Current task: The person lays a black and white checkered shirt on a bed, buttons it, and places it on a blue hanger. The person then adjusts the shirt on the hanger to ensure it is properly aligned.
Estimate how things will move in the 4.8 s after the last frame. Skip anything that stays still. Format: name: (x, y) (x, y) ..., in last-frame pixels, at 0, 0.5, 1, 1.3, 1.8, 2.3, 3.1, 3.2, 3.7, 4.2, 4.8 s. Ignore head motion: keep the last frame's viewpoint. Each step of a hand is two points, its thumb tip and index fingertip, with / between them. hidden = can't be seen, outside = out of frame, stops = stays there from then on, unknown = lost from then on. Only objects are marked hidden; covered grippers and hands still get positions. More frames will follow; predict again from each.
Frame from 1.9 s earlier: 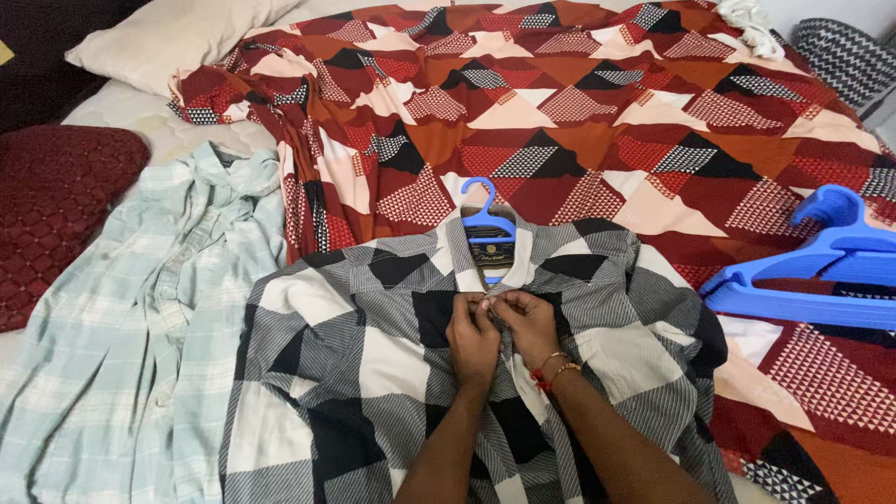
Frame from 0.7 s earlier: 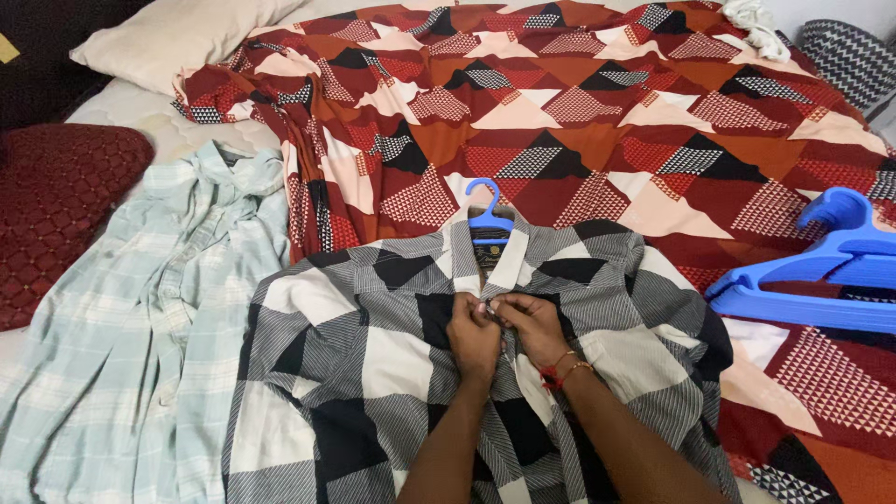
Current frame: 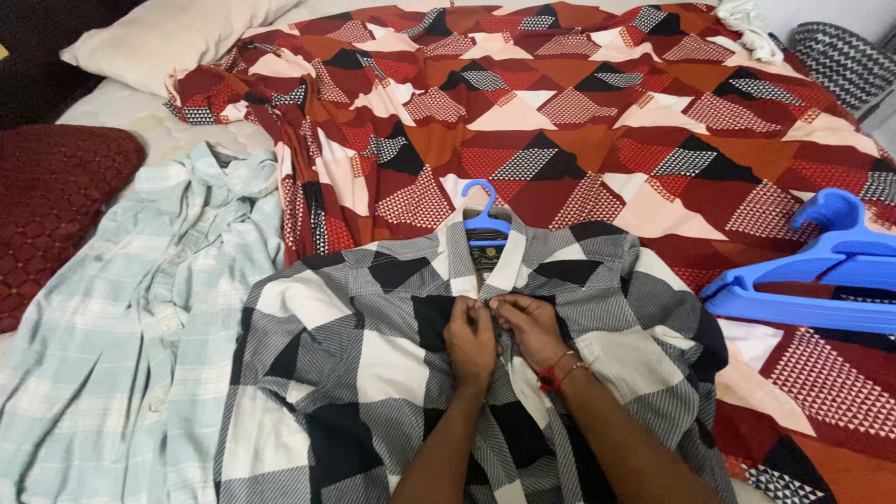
black and white checkered shirt: (480, 367) (481, 366) (482, 354) (486, 342) (492, 334) (494, 334) (491, 335) (494, 337) (493, 336) (494, 337) (491, 386)
left hand: (479, 303)/(482, 309) (479, 298)/(482, 301) (445, 295)/(464, 294) (425, 261)/(434, 266) (417, 243)/(405, 245) (410, 243)/(409, 212) (452, 212)/(448, 218) (450, 215)/(443, 203) (455, 230)/(460, 232) (458, 240)/(457, 202) (503, 364)/(494, 336)
right hand: (497, 305)/(491, 303) (493, 307)/(491, 306) (514, 301)/(521, 287) (556, 275)/(558, 265) (535, 247)/(547, 236) (560, 220)/(563, 209) (536, 223)/(545, 211) (537, 230)/(547, 211) (485, 274)/(475, 253) (523, 266)/(522, 244) (520, 407)/(527, 358)

